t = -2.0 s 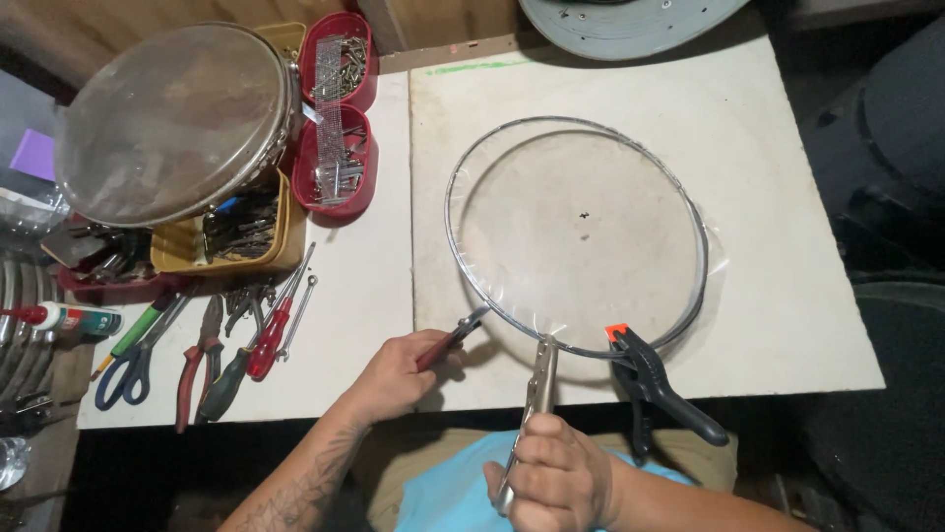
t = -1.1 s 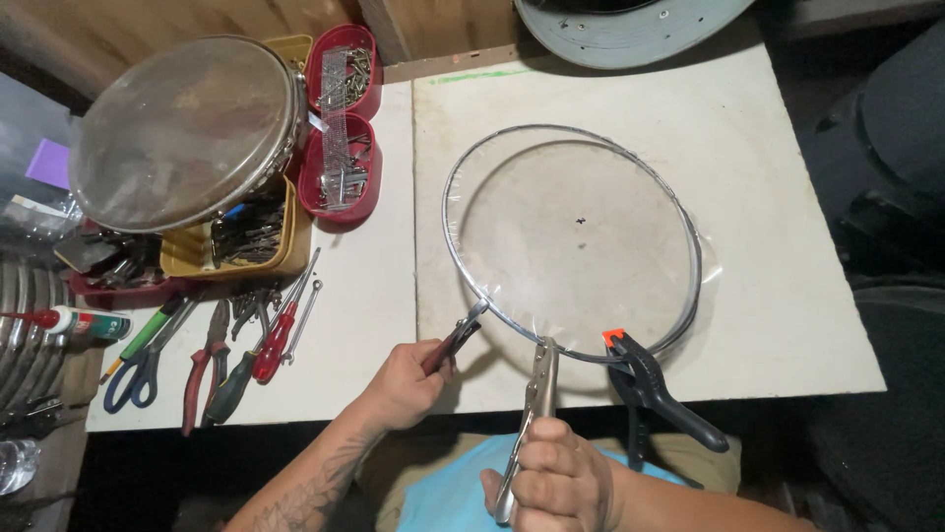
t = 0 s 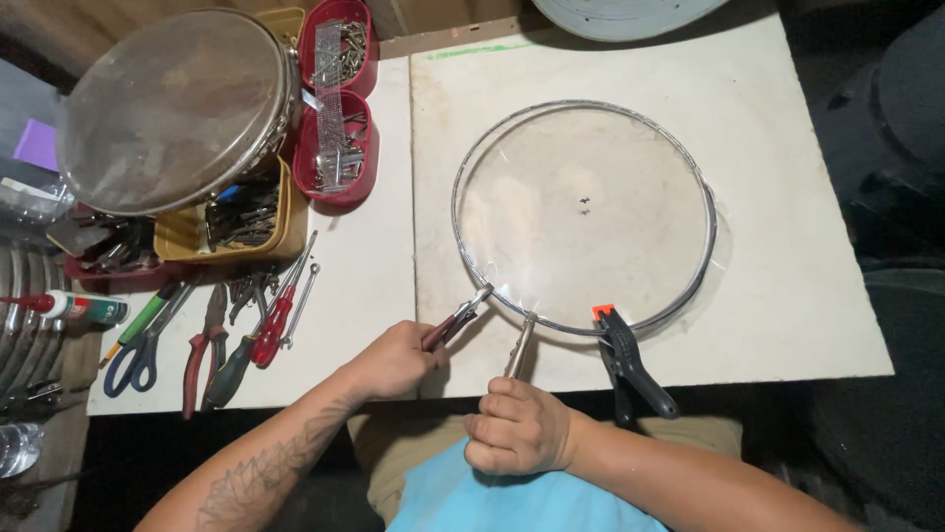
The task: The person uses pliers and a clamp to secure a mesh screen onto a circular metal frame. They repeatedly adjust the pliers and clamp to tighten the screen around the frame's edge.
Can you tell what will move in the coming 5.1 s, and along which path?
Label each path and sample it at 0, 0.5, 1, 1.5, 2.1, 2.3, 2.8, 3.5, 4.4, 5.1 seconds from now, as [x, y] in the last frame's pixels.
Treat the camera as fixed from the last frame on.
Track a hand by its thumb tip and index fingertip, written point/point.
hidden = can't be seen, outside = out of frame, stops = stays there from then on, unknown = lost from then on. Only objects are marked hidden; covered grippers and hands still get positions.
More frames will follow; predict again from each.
round metal frame with clear screen: [582, 217] [585, 216] [583, 213] [583, 215] [582, 218] [585, 219] [578, 224] [594, 209] [593, 188] [595, 188]
dark red slip-joint pliers: [456, 319] [462, 324] [471, 329] [480, 335] [478, 332] [454, 319] [460, 316] [452, 298] [383, 284] [383, 284]
silver locking pliers: [517, 361] [518, 358] [518, 357] [517, 358] [518, 360] [527, 362] [551, 395] [542, 355] [495, 325] [466, 304]
black spring clamp with orange tips: [625, 358] [626, 355] [625, 353] [623, 355] [626, 356] [635, 357] [661, 372] [653, 353] [620, 319] [621, 318]
left hand: [431, 360]/[428, 363] [443, 365]/[433, 362] [447, 369]/[451, 375] [451, 380]/[461, 382] [459, 372]/[456, 376] [427, 362]/[445, 364] [435, 356]/[465, 348] [428, 340]/[450, 328] [492, 354]/[497, 347] [462, 331]/[455, 289]
right hand: [470, 430]/[478, 444] [471, 427]/[478, 440] [467, 417]/[475, 435] [468, 423]/[473, 437] [466, 415]/[476, 438] [474, 424]/[487, 444] [492, 473]/[542, 498] [485, 418]/[504, 435] [484, 405]/[465, 371] [688, 280]/[673, 289]

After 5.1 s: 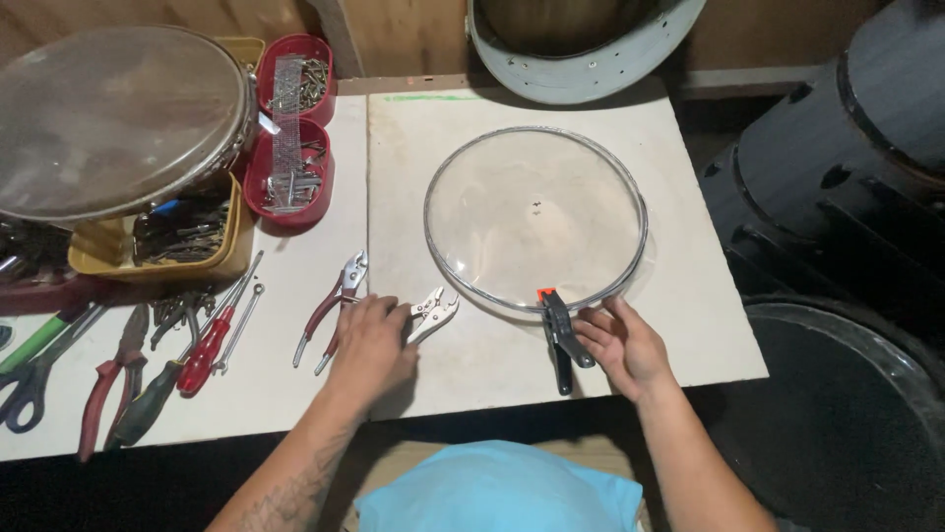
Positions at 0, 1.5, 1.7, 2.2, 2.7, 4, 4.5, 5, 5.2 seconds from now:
round metal frame with clear screen: [536, 219] [513, 246] [512, 245] [512, 239] [511, 242] [554, 228] [533, 236] [553, 238] [557, 242]
black spring clamp with orange tips: [560, 334] [487, 368] [486, 367] [494, 367] [529, 369] [647, 324] [596, 348] [643, 340] [643, 344]
left hand: [414, 348]/[408, 308] [497, 400]/[489, 402] [501, 399]/[491, 401] [520, 410]/[502, 398] [553, 405]/[541, 405] [495, 387]/[493, 378] [499, 308]/[494, 325] [542, 328]/[543, 341] [517, 345]/[515, 337]
right hand: [615, 299]/[602, 307] [587, 316]/[586, 323] [585, 317]/[583, 330] [572, 318]/[574, 333] [546, 327]/[564, 355] [731, 300]/[731, 309] [651, 370]/[647, 378] [578, 373]/[557, 369] [538, 361]/[554, 330]

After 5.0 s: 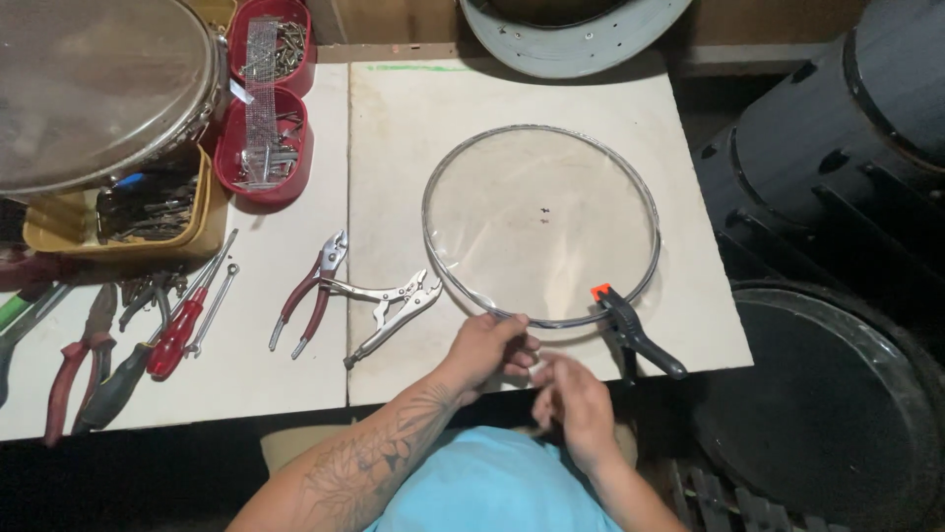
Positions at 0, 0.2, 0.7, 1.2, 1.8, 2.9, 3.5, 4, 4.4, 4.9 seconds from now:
round metal frame with clear screen: [540, 225] [545, 229] [550, 217] [569, 217] [562, 225] stops
black spring clamp with orange tips: [629, 330] [629, 334] [641, 328] [676, 309] [663, 323] [669, 323] [667, 321] [672, 311] stops
left hand: [526, 317]/[527, 330] [501, 334]/[499, 326] [495, 300]/[497, 300] [503, 288]/[506, 297] [515, 299]/[511, 309] [477, 308]/[497, 287] [471, 307]/[484, 277] unknown
right hand: [561, 364]/[540, 358] [521, 351]/[539, 319] [511, 309]/[516, 304] [533, 306]/[535, 310] [532, 306]/[533, 313] [536, 323]/[527, 337] [534, 322]/[525, 336] [542, 311]/[536, 330] stops

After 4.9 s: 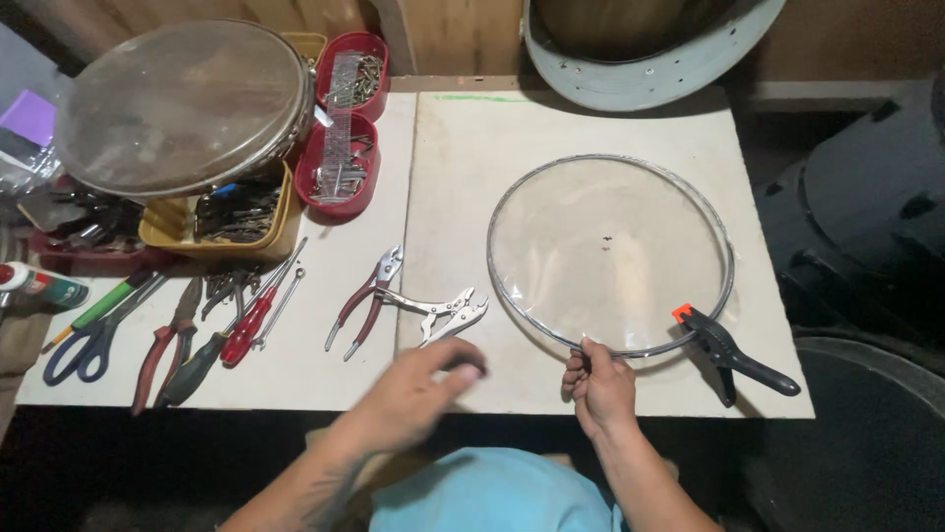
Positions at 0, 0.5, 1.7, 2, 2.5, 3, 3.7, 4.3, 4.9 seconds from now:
left hand: [473, 375]/[485, 373] [353, 334]/[340, 322] [372, 338]/[356, 301] [373, 335]/[358, 296] [366, 347]/[336, 295] [181, 487]/[211, 458] outside [250, 376]/[244, 363] [296, 374]/[285, 364]
right hand: [586, 338]/[578, 356] [587, 338]/[580, 355] [584, 339]/[574, 353] [588, 330]/[577, 344] [595, 321]/[592, 334] [607, 328]/[607, 344] [618, 322]/[618, 337] [604, 331]/[599, 349] [598, 328]/[588, 344]

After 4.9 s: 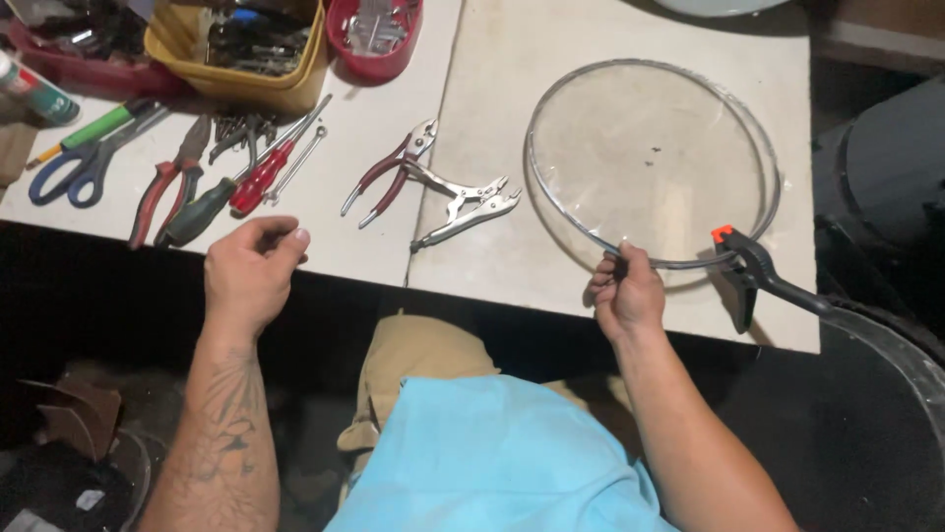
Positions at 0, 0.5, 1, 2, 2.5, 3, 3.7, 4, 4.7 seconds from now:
silver locking pliers: [464, 205] [464, 205] [464, 205] [464, 205] [464, 205] [465, 195] [473, 204] [494, 237] [569, 282]
left hand: [308, 230]/[295, 219] [360, 183]/[350, 165] [270, 213]/[258, 197] [349, 191]/[321, 161] [398, 209]/[384, 174] [453, 252]/[442, 222] [441, 212]/[467, 173] [469, 289]/[493, 245] [539, 337]/[575, 284]

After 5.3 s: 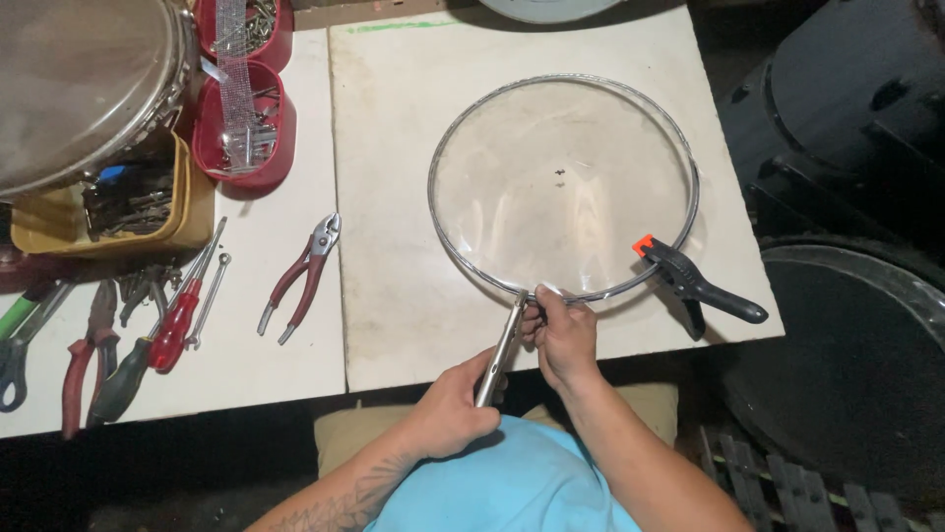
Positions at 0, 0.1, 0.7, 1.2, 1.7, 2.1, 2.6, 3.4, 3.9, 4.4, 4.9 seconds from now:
left hand: [487, 418]/[520, 347] [486, 415]/[521, 350] [489, 412]/[505, 389] [493, 413]/[516, 374] [492, 414]/[520, 356] [492, 415]/[513, 386] [496, 412]/[512, 389] [486, 418]/[514, 366] [486, 419]/[504, 394] [492, 411]/[504, 393] [491, 420]/[518, 376]

